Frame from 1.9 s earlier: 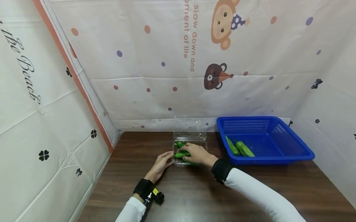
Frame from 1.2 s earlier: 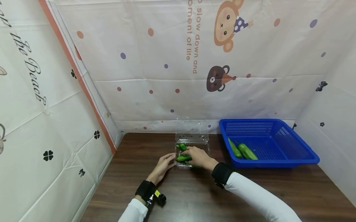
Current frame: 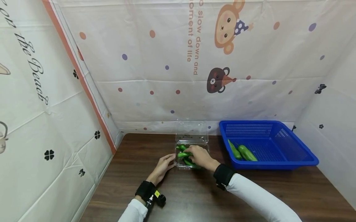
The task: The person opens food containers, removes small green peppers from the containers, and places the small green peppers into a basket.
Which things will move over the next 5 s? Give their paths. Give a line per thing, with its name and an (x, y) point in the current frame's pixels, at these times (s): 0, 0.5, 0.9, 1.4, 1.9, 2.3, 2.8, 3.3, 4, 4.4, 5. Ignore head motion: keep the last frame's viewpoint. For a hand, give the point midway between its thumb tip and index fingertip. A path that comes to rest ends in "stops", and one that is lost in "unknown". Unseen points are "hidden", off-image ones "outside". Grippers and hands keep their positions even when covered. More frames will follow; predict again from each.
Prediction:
small green pepper: (184, 155) (186, 145) (189, 141) (193, 134) (199, 127) (204, 124) (210, 121) (217, 121) (226, 119) (232, 119) (237, 119)
right hand: (187, 156) (190, 147) (192, 144) (195, 137) (201, 129) (207, 126) (213, 123) (220, 123) (229, 122) (235, 123) (240, 122)

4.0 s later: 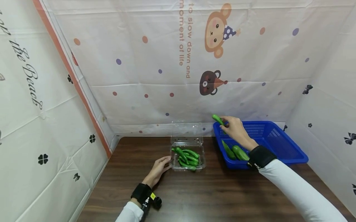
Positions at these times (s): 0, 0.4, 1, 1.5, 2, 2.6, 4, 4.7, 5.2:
small green pepper: (219, 120) (224, 120) (229, 120) (234, 121) (236, 125) (235, 128) (233, 142) (233, 146) (232, 148)
right hand: (222, 123) (228, 123) (232, 123) (238, 125) (239, 128) (239, 131) (238, 146) (237, 150) (238, 150)

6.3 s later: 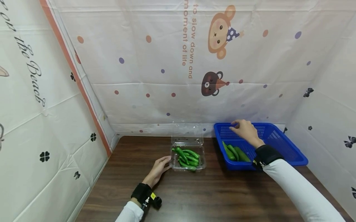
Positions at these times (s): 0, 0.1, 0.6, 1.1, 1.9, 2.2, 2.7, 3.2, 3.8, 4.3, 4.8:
right hand: (233, 127) (231, 126) (228, 125) (223, 123) (217, 122) (212, 124) (206, 128) (201, 131) (190, 140) (185, 148) (185, 155)

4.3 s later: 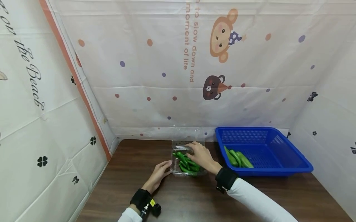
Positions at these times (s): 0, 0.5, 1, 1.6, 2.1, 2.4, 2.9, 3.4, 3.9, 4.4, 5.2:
small green pepper: (181, 157) (181, 157) (182, 159) (180, 163) (182, 164) (182, 165) (184, 156) (186, 151) (189, 145) (192, 138) (196, 133)
right hand: (186, 152) (186, 159) (183, 161) (183, 164) (185, 163) (185, 165) (188, 157) (191, 153) (193, 147) (196, 140) (199, 134)

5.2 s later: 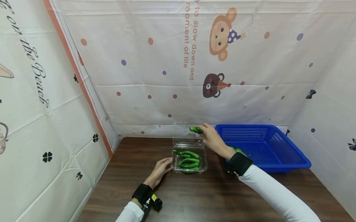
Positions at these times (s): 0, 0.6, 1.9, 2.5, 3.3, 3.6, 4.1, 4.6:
small green pepper: (196, 130) (200, 128) (211, 124) (218, 120) (224, 120) (230, 120) (238, 123) (240, 126)
right hand: (199, 132) (202, 130) (213, 125) (220, 121) (228, 121) (233, 122) (241, 126) (244, 128)

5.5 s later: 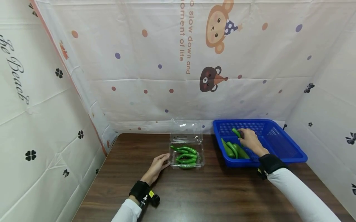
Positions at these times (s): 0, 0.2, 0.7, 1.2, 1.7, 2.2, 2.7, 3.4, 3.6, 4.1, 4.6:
small green pepper: (237, 133) (236, 137) (235, 140) (234, 143) (236, 147) (236, 147) (236, 147) (236, 147) (236, 147) hidden hidden
right hand: (240, 137) (240, 140) (240, 144) (239, 147) (240, 146) (236, 134) (232, 126) (218, 123) (214, 124) (205, 129) (198, 133)

